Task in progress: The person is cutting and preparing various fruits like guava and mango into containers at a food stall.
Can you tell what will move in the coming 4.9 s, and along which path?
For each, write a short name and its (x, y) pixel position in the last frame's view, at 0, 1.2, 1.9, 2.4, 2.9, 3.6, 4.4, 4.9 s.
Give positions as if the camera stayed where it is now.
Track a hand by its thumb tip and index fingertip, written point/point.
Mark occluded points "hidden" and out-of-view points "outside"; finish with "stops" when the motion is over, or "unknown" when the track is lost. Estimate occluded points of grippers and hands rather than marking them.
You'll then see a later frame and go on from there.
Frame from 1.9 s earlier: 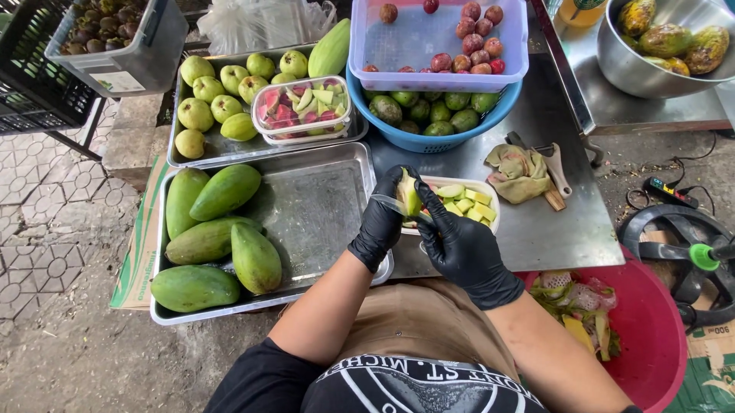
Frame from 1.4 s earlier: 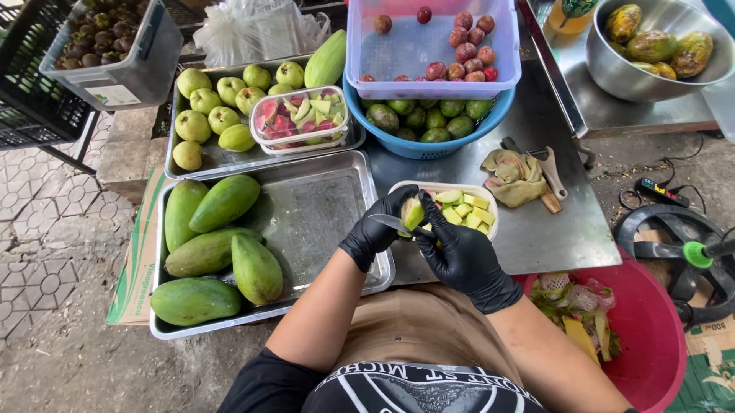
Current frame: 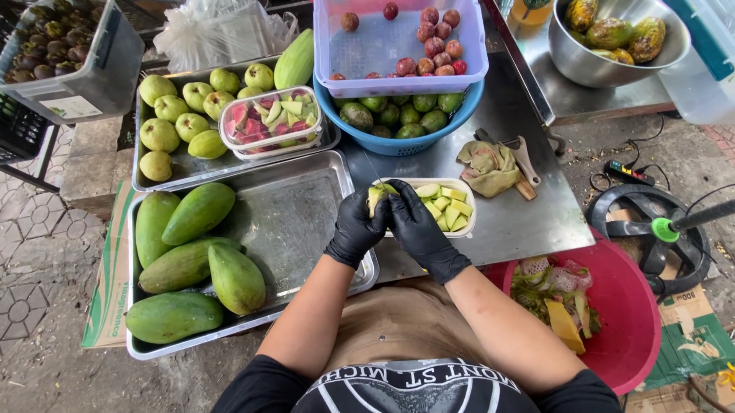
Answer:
yellow-handled knife: (386, 192) hidden (432, 179) (392, 184) (460, 211) (641, 296) (486, 219) (529, 243)
peeled green fruit piece: (378, 198) (407, 236) (373, 220) (370, 218) (402, 205) hidden hidden hidden
left hand: (384, 201)/(383, 194) (410, 236)/(401, 238) (378, 211)/(374, 222) (369, 201)/(369, 219) (390, 199)/(412, 199) (335, 184)/(340, 166) (362, 206)/(363, 197) (418, 65)/(417, 46)
right hand: (392, 204)/(386, 188) (435, 196)/(436, 180) (429, 192)/(432, 186) (396, 192)/(401, 190) (438, 234)/(438, 207) (610, 304)/(661, 294) (478, 229)/(479, 217) (525, 250)/(522, 233)

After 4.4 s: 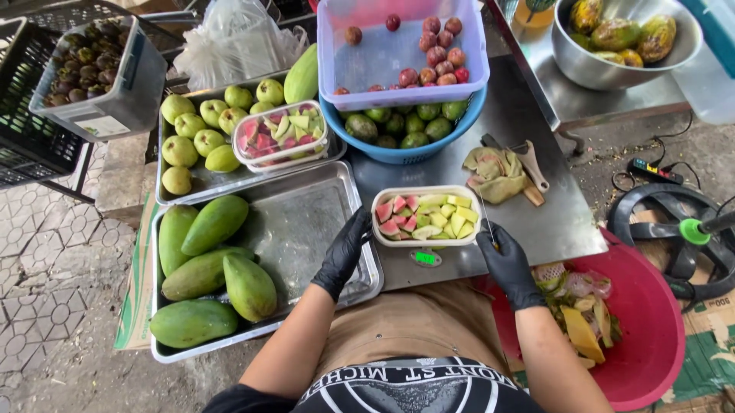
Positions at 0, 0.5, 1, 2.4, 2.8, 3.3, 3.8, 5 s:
yellow-handled knife: (489, 226) (536, 250) (518, 245) (429, 236) (414, 187) (418, 217) (418, 238) (421, 236)
red plum: (408, 77) (408, 77) (415, 80) (411, 211) (415, 205) (417, 205) (416, 220) (418, 223)
left hand: (361, 217)/(365, 207) (412, 76)/(410, 57) (407, 79)/(406, 68) (408, 227)/(410, 199) (412, 220)/(413, 200) (405, 219)/(409, 197) (409, 231)/(410, 210) (417, 244)/(408, 207)
right hand: (481, 236)/(483, 224) (531, 257)/(527, 240) (521, 258)/(508, 248) (439, 257)/(430, 217) (431, 230)/(433, 203) (433, 231)/(429, 200) (428, 242)/(424, 207) (433, 246)/(431, 212)

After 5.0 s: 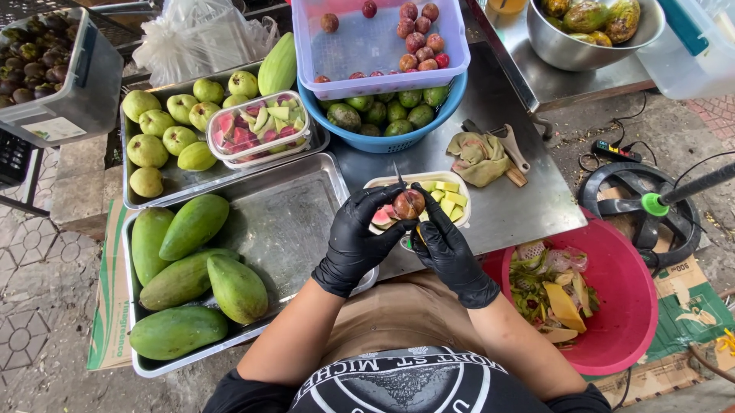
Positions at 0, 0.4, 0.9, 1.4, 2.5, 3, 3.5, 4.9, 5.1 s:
yellow-handled knife: (411, 218) (416, 214) hidden hidden hidden hidden (386, 224) (533, 189) (530, 190)
red plum: (409, 204) (387, 187) (368, 206) (342, 222) (357, 223) (363, 224) (355, 228) (501, 198) (496, 201)
left hand: (411, 224)/(400, 187) (372, 196)/(387, 185) (358, 218)/(364, 197) (338, 232)/(334, 211) (360, 238)/(353, 214) (365, 237)/(355, 212) (350, 230)/(352, 215) (394, 197)/(398, 187) (404, 204)/(406, 196)
right hand: (424, 226)/(419, 194) (432, 226)/(417, 193) (389, 241)/(389, 204) (357, 241)/(355, 211) (370, 241)/(361, 209) (373, 238)/(365, 208) (376, 232)/(377, 201) (531, 190)/(508, 190) (526, 192)/(502, 192)

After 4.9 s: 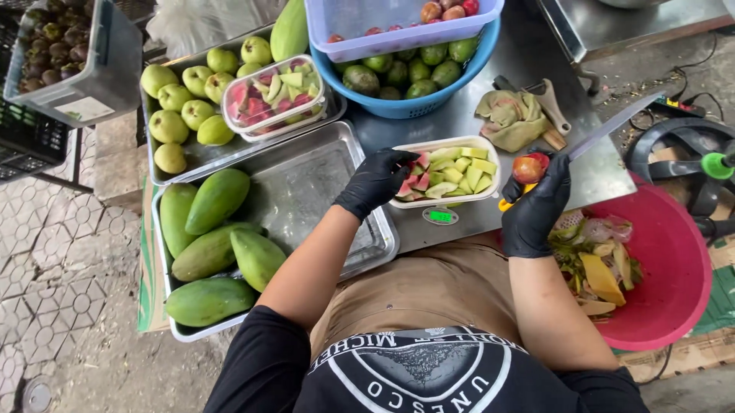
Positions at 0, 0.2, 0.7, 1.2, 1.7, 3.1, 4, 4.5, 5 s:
yellow-handled knife: (568, 156) (564, 157) (500, 150) (436, 175) (423, 199) (475, 173) (503, 160) (491, 163) (449, 176)
red plum: (529, 168) (524, 171) (457, 176) (418, 183) hidden (445, 193) (471, 174) (459, 179) (427, 198)
left hand: (410, 168)/(415, 157) (421, 175)/(424, 167) (442, 205)/(442, 164) (410, 189)/(412, 172) (417, 211)/(426, 201) (431, 205)/(430, 173) (406, 189)/(409, 191) (346, 216)/(340, 169) (423, 215)/(422, 188)
right hand: (566, 157)/(538, 157) (559, 160)/(531, 161) (480, 173)/(468, 166) (422, 197)/(431, 172) (423, 213)/(419, 181) (452, 203)/(454, 182) (478, 184)/(479, 162) (466, 191)/(466, 167) (431, 210)/(431, 183)

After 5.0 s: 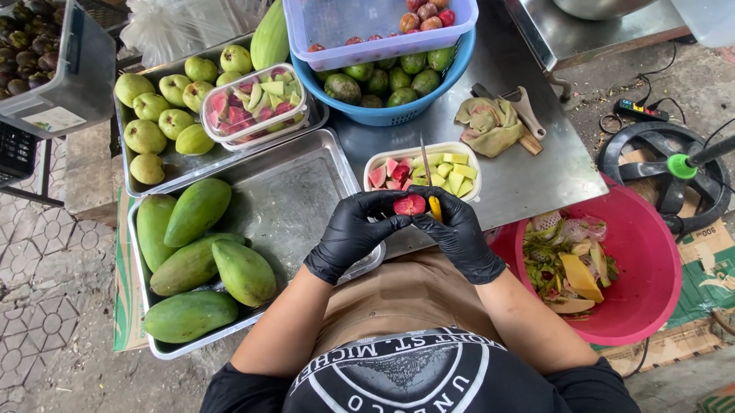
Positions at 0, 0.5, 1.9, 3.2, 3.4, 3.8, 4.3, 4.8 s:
yellow-handled knife: (430, 184) (419, 240) (474, 167) (507, 174) (520, 162) (466, 187) (410, 215) (400, 200)
red plum: (410, 205) (414, 245) hidden hidden hidden hidden hidden hidden
red plum: hidden hidden hidden (415, 40) (398, 115) (363, 166) (392, 186) (392, 187)
left hand: (406, 222)/(405, 195) (406, 244)/(414, 244) (395, 146)/(388, 137) (405, 45)/(418, 18) (397, 128)/(398, 98) (367, 165)/(373, 150) (389, 198)/(387, 176) (393, 202)/(385, 178)
right hand: (414, 217)/(413, 191) (413, 255)/(412, 227) (462, 187)/(472, 178) (516, 182)/(494, 166) (529, 176)/(506, 151) (478, 194)/(466, 152) (419, 225)/(408, 183) (410, 213)/(400, 179)

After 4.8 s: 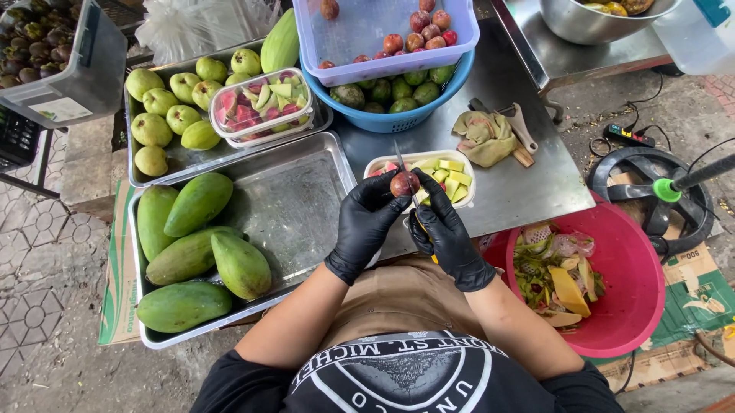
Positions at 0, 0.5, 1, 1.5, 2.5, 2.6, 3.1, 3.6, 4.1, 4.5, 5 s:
yellow-handled knife: (411, 197) (415, 200) (414, 205) (417, 211) hidden hidden (420, 214) (414, 192) (451, 192) (429, 198) (404, 224)
red plum: (404, 185) (409, 187) (406, 191) (399, 183) (410, 195) (408, 193) (410, 196) (413, 199) (411, 195) (408, 197) hidden
left hand: (404, 199)/(398, 176) (406, 205)/(402, 171) (408, 207)/(399, 170) (397, 199)/(394, 171) (398, 202)/(404, 189) (407, 207)/(403, 180) (410, 213)/(404, 178) (409, 211)/(411, 193) (409, 212)/(404, 183) (406, 204)/(407, 189) (412, 203)/(422, 206)
right hand: (420, 210)/(412, 177) (424, 213)/(418, 180) (423, 213)/(419, 180) (427, 217)/(417, 183) (418, 218)/(420, 185) (419, 218)/(418, 182) (419, 218)/(415, 181) (425, 216)/(422, 182) (433, 210)/(436, 176) (414, 194)/(417, 190) (403, 209)/(405, 205)

